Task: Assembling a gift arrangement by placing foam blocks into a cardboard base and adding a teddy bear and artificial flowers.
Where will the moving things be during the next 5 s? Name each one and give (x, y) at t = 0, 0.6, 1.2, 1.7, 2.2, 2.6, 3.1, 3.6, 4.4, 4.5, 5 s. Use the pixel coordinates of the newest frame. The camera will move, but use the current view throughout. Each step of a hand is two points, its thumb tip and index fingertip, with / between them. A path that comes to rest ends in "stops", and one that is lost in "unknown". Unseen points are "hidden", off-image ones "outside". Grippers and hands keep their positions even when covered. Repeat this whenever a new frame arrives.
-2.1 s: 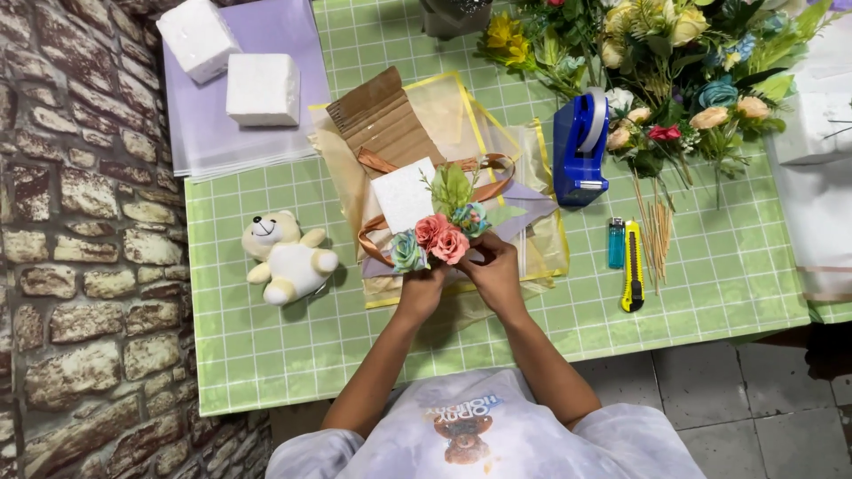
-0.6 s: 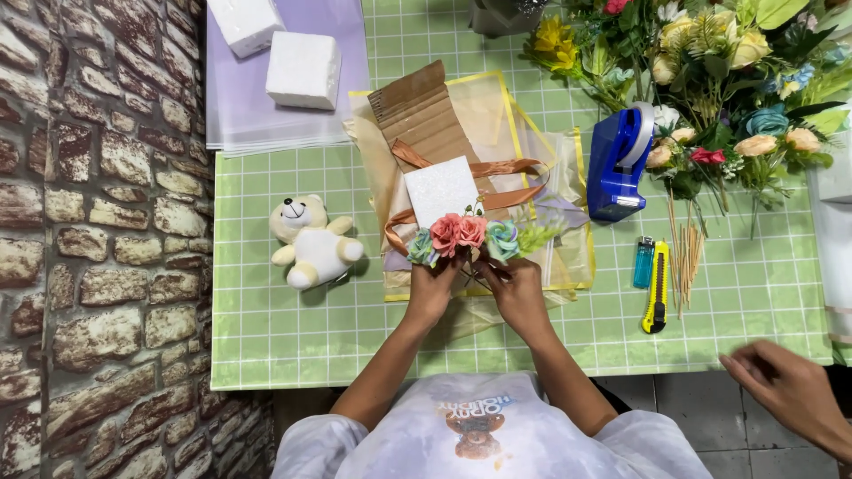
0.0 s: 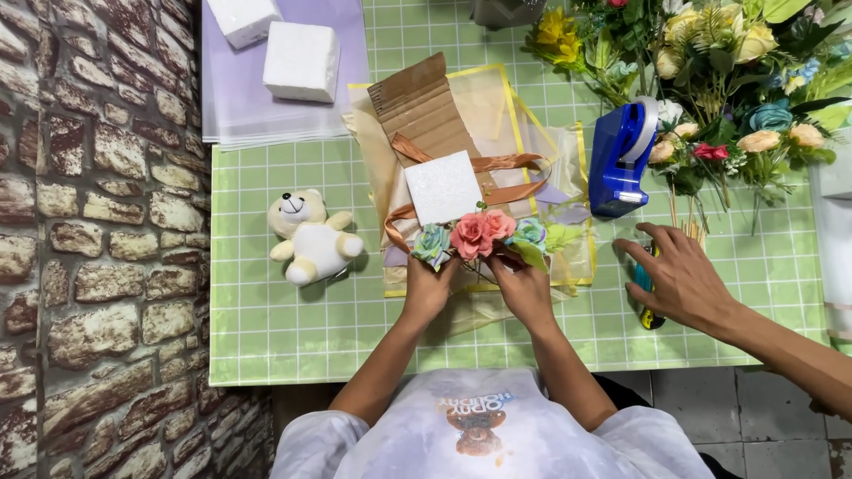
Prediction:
white foam block: (443, 188) (443, 188) (443, 188) (443, 188) (443, 188) (443, 188) (443, 188) (450, 192) (476, 211) (477, 211) (478, 203)
teal flower sprig: (431, 245) (421, 225) (434, 213) (448, 230) (445, 231) (500, 185) (489, 169) (497, 137) stops
pink rose bunch with teal bloom and leaves: (499, 234) (543, 216) (536, 188) (546, 189) stops
left hand: (452, 260)/(442, 233) (442, 233)/(439, 222) (447, 233)/(443, 220) (473, 249)/(461, 233) (466, 250)/(454, 226) (443, 236)/(441, 217) (456, 240)/(442, 216) (436, 220)/(412, 192) (457, 238)/(431, 193) (456, 237)/(433, 194) (456, 235)/(410, 182)
right hand: (484, 256)/(487, 253) (509, 241)/(501, 232) (534, 222)/(553, 205) (471, 272)/(475, 266) (469, 275)/(472, 267) (493, 244)/(498, 244) (502, 226)/(507, 219) (484, 217)/(488, 197) (493, 239)/(508, 191) (494, 240)/(508, 193) (489, 239)/(505, 200)

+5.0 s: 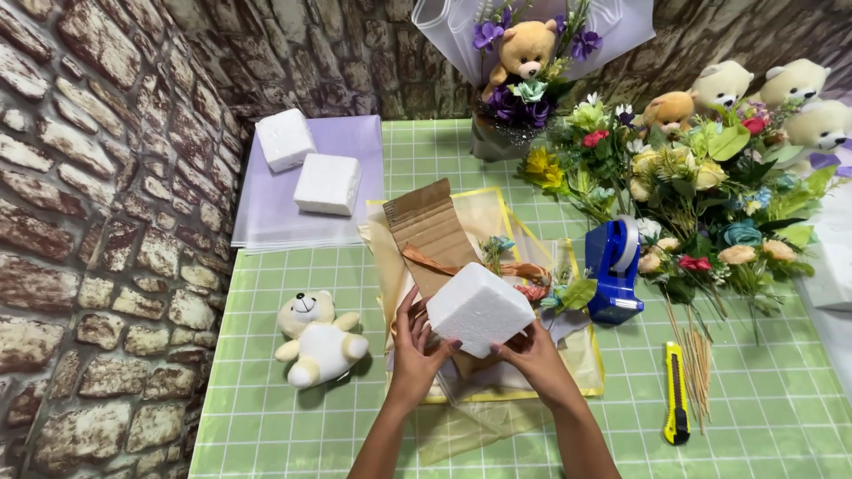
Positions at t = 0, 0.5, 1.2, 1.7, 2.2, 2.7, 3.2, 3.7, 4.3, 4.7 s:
white foam block: (479, 309) (484, 322) (472, 321) (471, 327) (473, 326) (449, 305) (473, 324) (476, 336) (461, 331) (460, 328)
left hand: (459, 340)/(416, 288) (468, 352)/(436, 299) (467, 351)/(440, 301) (463, 350)/(435, 299) (459, 350)/(425, 295) (426, 322)/(404, 294) (450, 339)/(423, 305) (474, 367)/(455, 322) (454, 334)/(434, 307) (451, 329)/(436, 307)
right hand: (491, 345)/(505, 307) (492, 352)/(506, 297) (487, 349)/(503, 296) (490, 341)/(510, 296) (488, 342)/(515, 289) (487, 347)/(508, 293) (508, 324)/(508, 296) (486, 347)/(502, 299) (532, 322)/(534, 301) (680, 344)/(679, 336)

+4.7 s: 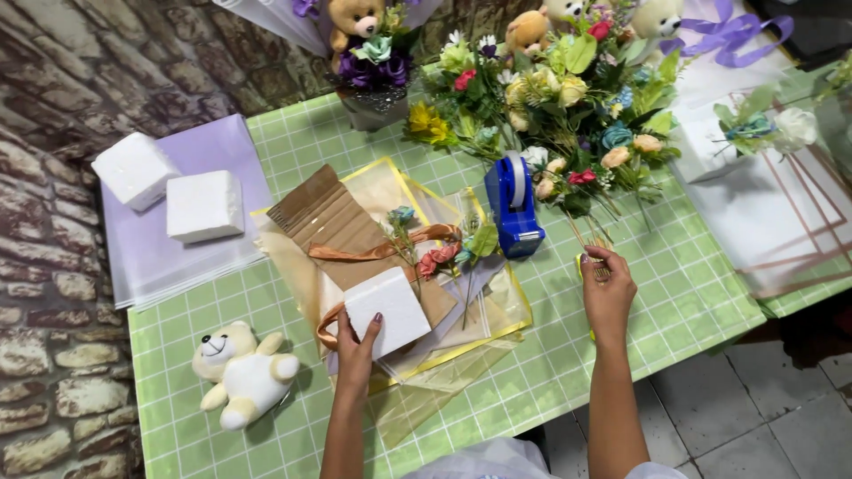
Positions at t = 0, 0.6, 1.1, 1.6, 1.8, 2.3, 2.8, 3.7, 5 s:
white foam block: (386, 313) (389, 314) (389, 314) (388, 314) (388, 315) (389, 314) (389, 316) (388, 320) (388, 341)
wooden skewer: hidden hidden hidden hidden hidden hidden hidden (599, 262) (416, 268)
wooden skewer: hidden hidden hidden hidden hidden hidden hidden (606, 264) (398, 306)
wooden skewer: hidden hidden hidden hidden hidden hidden hidden (601, 264) (369, 318)
left hand: (377, 317)/(360, 298) (379, 318)/(362, 298) (379, 320)/(362, 299) (379, 319)/(359, 297) (379, 319)/(361, 297) (381, 318)/(362, 297) (380, 321)/(362, 299) (377, 325)/(360, 302) (384, 361)/(353, 321)
right hand: (587, 259)/(585, 251) (591, 247)/(590, 243) (583, 246)/(586, 249) (614, 231)/(607, 229) (625, 233)/(621, 216) (607, 254)/(607, 258) (604, 257)/(607, 261) (592, 241)/(587, 226) (417, 256)/(411, 271)

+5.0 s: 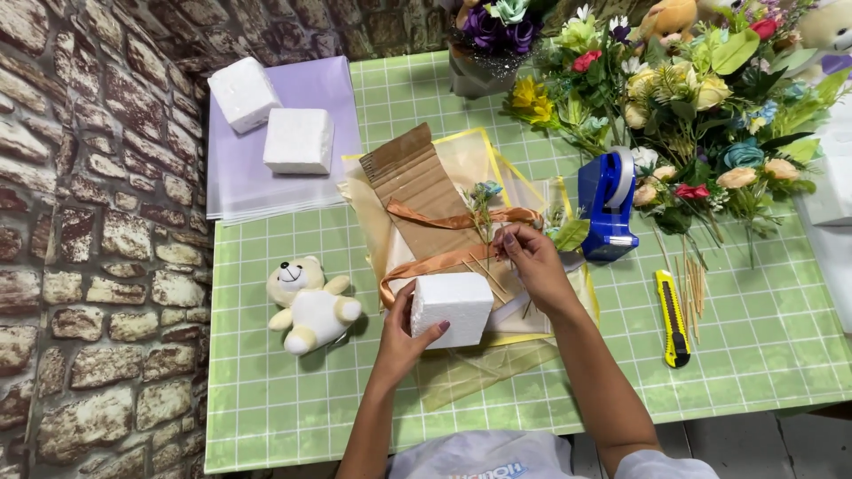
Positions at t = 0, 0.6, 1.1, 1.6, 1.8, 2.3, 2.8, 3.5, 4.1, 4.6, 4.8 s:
white foam block: (451, 309) (461, 310) (435, 289) (436, 290) (436, 291) (451, 297) (464, 311) (472, 314) (475, 315) (480, 314) (477, 308)
left hand: (445, 327)/(419, 282) (456, 322)/(426, 294) (402, 289)/(428, 290) (405, 293)/(429, 294) (406, 293)/(425, 290) (435, 310)/(427, 292) (456, 328)/(444, 302) (464, 341)/(450, 305) (467, 341)/(452, 306) (478, 338)/(455, 305) (474, 330)/(451, 304)
right hand: (504, 232)/(493, 246) (508, 231)/(501, 236) (522, 237)/(529, 236) (504, 245)/(520, 242) (506, 245)/(521, 245) (508, 235)/(512, 236) (490, 244)/(485, 230) (511, 234)/(502, 221) (507, 234)/(498, 221) (491, 240)/(481, 231) (485, 233)/(476, 226)

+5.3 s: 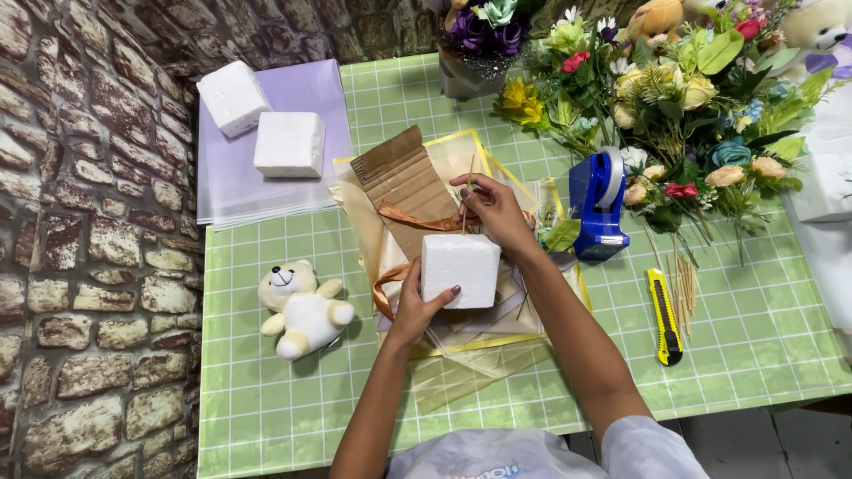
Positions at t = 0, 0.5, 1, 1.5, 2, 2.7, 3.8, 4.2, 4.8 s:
white foam block: (459, 270) (450, 259) (451, 260) (452, 261) (453, 262) (454, 260) (451, 255) (461, 252) (452, 259)
cream teddy bear with white belly: (302, 310) (302, 310) (302, 310) (302, 310) (302, 310) (302, 310) (296, 313) (336, 228) (445, 175)
wooden skewer: (467, 196) (453, 190) (451, 193) (452, 195) (453, 199) (452, 198) (447, 194) (449, 192) hidden
left hand: (459, 289)/(442, 259) (451, 276)/(431, 250) (451, 274)/(433, 248) (453, 276)/(434, 249) (454, 277)/(435, 250) (454, 276)/(436, 250) (452, 274)/(432, 250) (450, 272)/(429, 248) (455, 271)/(436, 253)
right hand: (461, 189)/(454, 181) (446, 188)/(441, 183) (444, 195)/(441, 191) (443, 202)/(438, 197) (443, 211)/(437, 205) (443, 209)/(440, 205) (303, 319)/(312, 277) (352, 244)/(370, 192) (455, 195)/(485, 154)

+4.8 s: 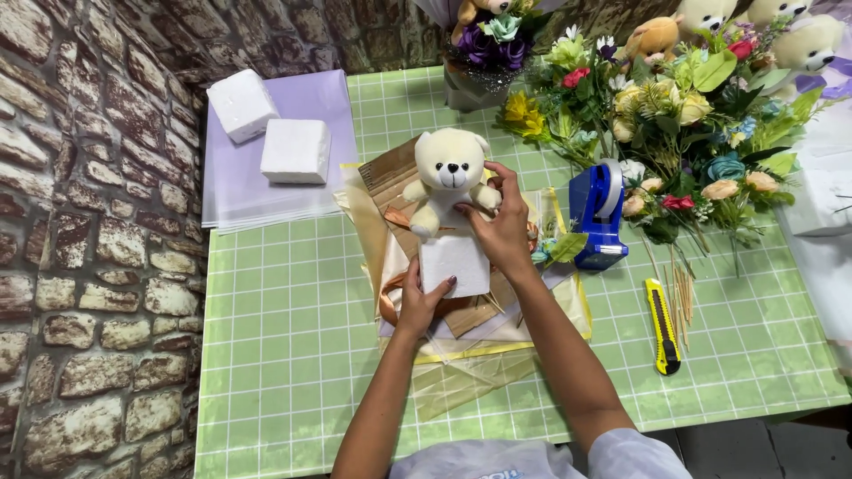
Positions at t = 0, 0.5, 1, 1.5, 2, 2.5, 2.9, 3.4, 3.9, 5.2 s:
white foam block: (454, 266) (452, 265) (454, 267) (455, 269) (455, 268) (454, 268) (453, 268) (435, 260) (422, 255) (456, 269)
cream teddy bear with white belly: (450, 184) (455, 185) (456, 190) (458, 194) (454, 192) (449, 187) (437, 191) (521, 150) (504, 182) (494, 170)
wooden skewer: hidden hidden hidden hidden hidden hidden hidden (419, 197) (405, 195) (446, 219)
left hand: (458, 278)/(438, 260) (454, 279)/(435, 257) (457, 282)/(436, 254) (455, 283)/(435, 255) (458, 283)/(437, 255) (456, 282)/(435, 254) (454, 282)/(434, 259) (435, 273)/(420, 257) (410, 267)/(405, 257) (458, 293)/(435, 259)
right hand: (459, 203)/(488, 164) (460, 200)/(488, 156) (464, 215)/(484, 185) (468, 216)/(472, 187) (456, 216)/(467, 195) (472, 206)/(479, 177) (465, 222)/(475, 194) (527, 188)/(542, 171) (507, 211)/(534, 192) (492, 223)/(498, 209)

